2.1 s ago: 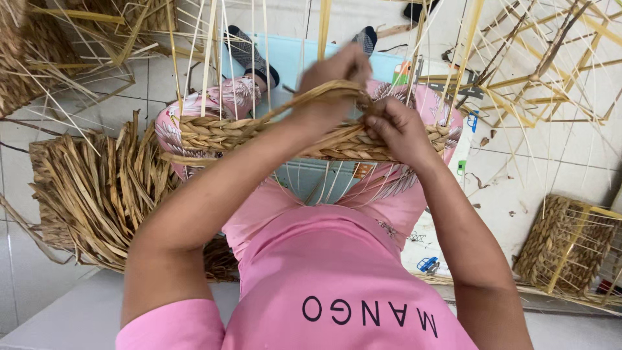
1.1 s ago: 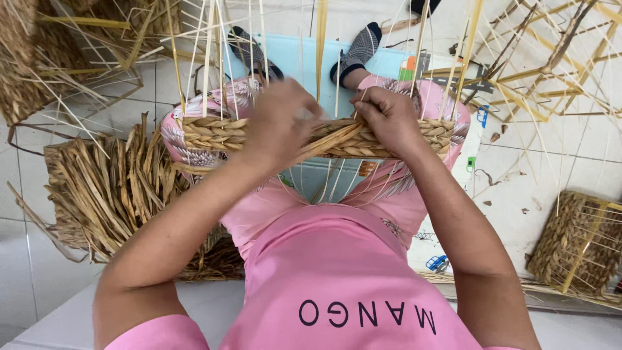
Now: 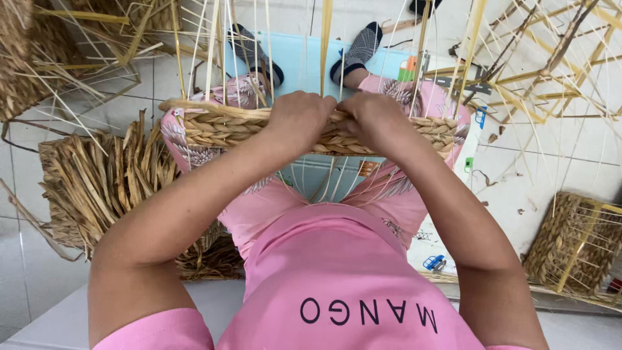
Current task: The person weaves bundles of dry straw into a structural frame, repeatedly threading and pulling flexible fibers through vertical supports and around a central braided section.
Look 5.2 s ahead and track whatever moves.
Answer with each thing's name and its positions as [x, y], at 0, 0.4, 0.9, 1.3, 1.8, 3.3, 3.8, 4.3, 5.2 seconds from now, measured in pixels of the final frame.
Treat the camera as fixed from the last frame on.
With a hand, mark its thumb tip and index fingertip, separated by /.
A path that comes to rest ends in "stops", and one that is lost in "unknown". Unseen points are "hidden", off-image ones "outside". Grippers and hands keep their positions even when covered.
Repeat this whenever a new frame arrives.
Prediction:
wide golden straw strand: [248, 114] [278, 66] [274, 51] [284, 31] [189, 67] [283, 124] [300, 124] [299, 147] [276, 158]
thin brown straw strand: hidden hidden [302, 171] [302, 170] [293, 167] hidden [266, 66] [275, 36] [260, 117]
left hand: [322, 117]/[323, 110] [312, 142]/[317, 122] [309, 122]/[313, 116] [318, 85]/[331, 114] [315, 56]/[312, 40] [299, 108]/[298, 100] [294, 134]/[295, 126] [329, 81]/[323, 73] [130, 101]/[82, 93]
right hand: [346, 121]/[351, 103] [345, 116]/[357, 109] [349, 115]/[359, 110] [353, 109]/[361, 98] [342, 125]/[337, 116] [327, 119]/[327, 111] [331, 108]/[336, 104] [335, 103]/[341, 103] [339, 108]/[336, 97]

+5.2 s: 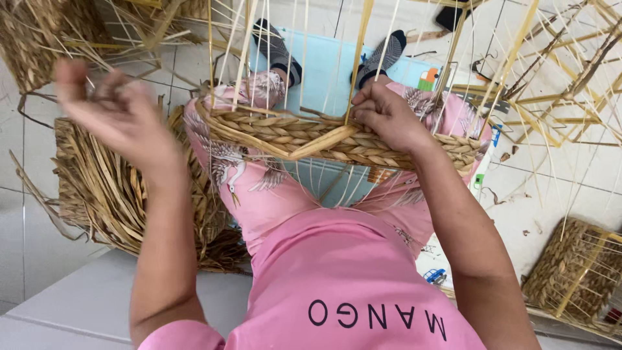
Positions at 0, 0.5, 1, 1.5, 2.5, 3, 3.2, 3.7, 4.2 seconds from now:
basket frame with braided straw section: [342, 142] [343, 142] [343, 137] [344, 138] [346, 136] stops
wide golden straw strand: [290, 156] [322, 111] [282, 61] [276, 57] [241, 82] [262, 105] [243, 103] [302, 112] [283, 172]
thin brown straw strand: [277, 114] [231, 84] [223, 79] [304, 161] [298, 165] [303, 138] [305, 125] [311, 88] [271, 70]
left hand: [156, 88]/[111, 76] [315, 111]/[314, 104] [295, 119]/[298, 108] [319, 117]/[323, 114] [317, 105]/[317, 98] [314, 134]/[316, 122] [305, 108]/[314, 104] [280, 90]/[282, 76] [317, 99]/[321, 93]
right hand: [357, 111]/[355, 100] [354, 112]/[354, 104] [335, 112]/[346, 106] [342, 110]/[349, 104] [338, 111]/[335, 107] [342, 103]/[338, 100] [344, 103]/[340, 100] [327, 104]/[331, 101] [334, 109]/[337, 108]

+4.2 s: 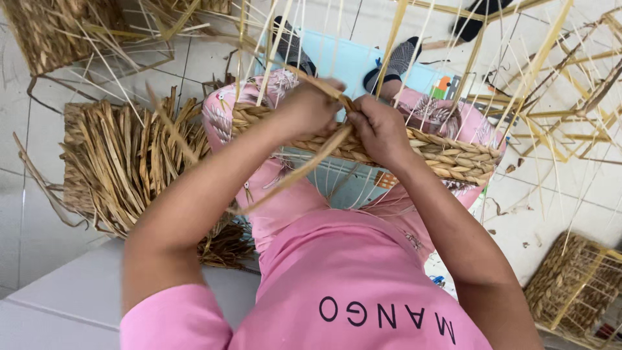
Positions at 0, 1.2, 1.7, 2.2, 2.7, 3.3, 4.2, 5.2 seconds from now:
basket frame with braided straw section: [365, 144] [366, 143] [367, 143] [361, 147] [357, 146] [367, 148] [374, 148] [382, 152]
wide golden straw strand: [296, 173] [283, 170] [285, 170] [280, 171] [273, 172] [332, 140] [347, 138] [299, 46]
thin brown straw strand: [296, 72] [219, 136] [219, 136] [219, 136] hidden hidden hidden hidden
long tan straw strand: hidden hidden hidden [148, 115] [259, 132] [255, 133] [255, 120] hidden
left hand: [336, 105]/[339, 99] [105, 165]/[110, 163] [145, 189]/[142, 191] [138, 154]/[139, 153] [191, 139]/[188, 130] [339, 121]/[339, 111] [349, 139]/[335, 122] [337, 107]/[342, 86]
right hand: [352, 115]/[355, 114] [357, 109]/[356, 104] [363, 107]/[373, 90] [351, 106]/[352, 96] [347, 109]/[344, 105] [369, 118]/[371, 103] [360, 109]/[365, 108] [350, 119]/[357, 117]

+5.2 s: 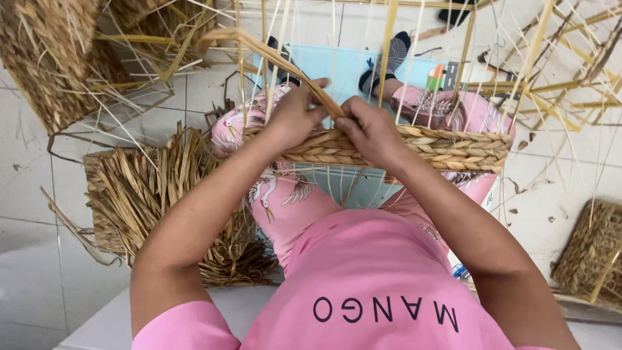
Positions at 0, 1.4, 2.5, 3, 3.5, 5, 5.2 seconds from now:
wide golden straw strand: [277, 58] [241, 126] [305, 127] [274, 141] [293, 131] [245, 67] [243, 78]
long tan straw strand: hidden hidden [268, 83] [232, 73] [246, 59] hidden hidden
left hand: [325, 110]/[327, 88] [311, 154]/[299, 113] [300, 126]/[300, 118] [262, 85]/[270, 94] [290, 106]/[300, 93] [278, 117]/[280, 118] [289, 81]/[291, 73]
right hand: [340, 120]/[346, 117] [331, 107]/[327, 104] [320, 113]/[327, 109] [322, 108]/[323, 105] [316, 126]/[311, 119] [302, 112]/[310, 105] [304, 118]/[310, 110]

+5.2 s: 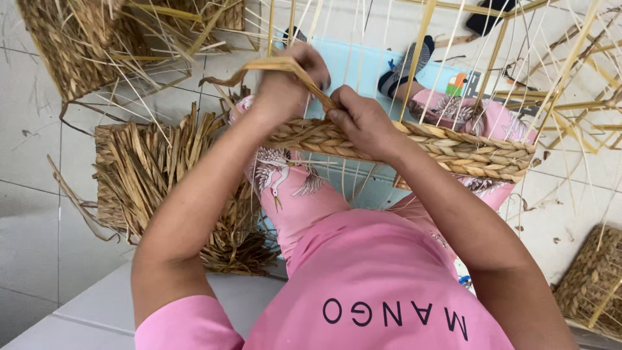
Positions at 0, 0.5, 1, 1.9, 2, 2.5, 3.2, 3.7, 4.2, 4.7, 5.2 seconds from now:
basket frame with braided straw section: [398, 146] [398, 145] [400, 143] [396, 141] [399, 139] [395, 138] [393, 141] [392, 140] [394, 138] [402, 142] [403, 158]
wide golden straw strand: [274, 63] [272, 66] [221, 97] [220, 110] [219, 108] [274, 103] [276, 126] [266, 134] [283, 132] [292, 136] [298, 165]
long tan straw strand: hidden hidden hidden hidden hidden [253, 71] [261, 58] [291, 59] [247, 49] hidden hidden
left hand: [320, 71]/[323, 64] [297, 55]/[296, 62] [302, 99]/[299, 79] [297, 104]/[304, 101] [297, 109]/[298, 107] [252, 116]/[256, 111] [271, 69]/[276, 69] [264, 10]/[277, 6] [260, 115]/[260, 108] [270, 86]/[273, 80] [275, 129]/[282, 121]
right hand: [330, 111]/[337, 103] [333, 113]/[333, 99] [319, 117]/[313, 105] [315, 95]/[327, 86] [304, 116]/[310, 103] [306, 106]/[312, 106] [313, 103]/[311, 97] [312, 115]/[304, 112] [305, 101]/[302, 96] [305, 101]/[301, 94] [310, 139]/[306, 134]

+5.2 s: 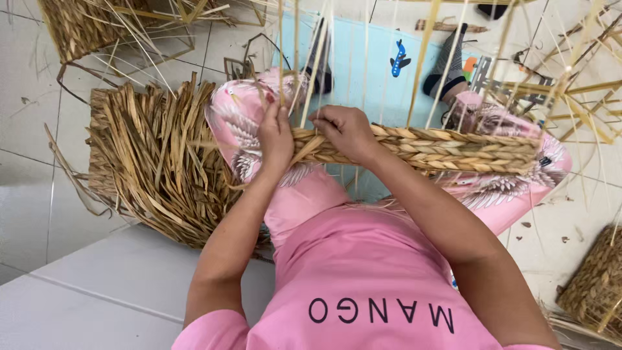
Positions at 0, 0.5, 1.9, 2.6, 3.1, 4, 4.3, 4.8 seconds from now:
wide golden straw strand: [303, 151] [306, 156] [281, 85] [246, 56] [237, 84] [220, 136] [268, 142] [285, 142]
left hand: [282, 112]/[289, 105] [284, 114]/[282, 104] [291, 98]/[292, 93] [285, 132]/[274, 123] [301, 146]/[296, 140] [270, 133]/[263, 130] [199, 122]/[188, 101] [281, 113]/[279, 113]
right hand: [318, 124]/[314, 119] [329, 118]/[323, 113] [326, 128]/[327, 121] [311, 128]/[308, 122] [317, 119]/[310, 111] [296, 134]/[295, 125] [302, 124]/[307, 120] [310, 122]/[314, 117]

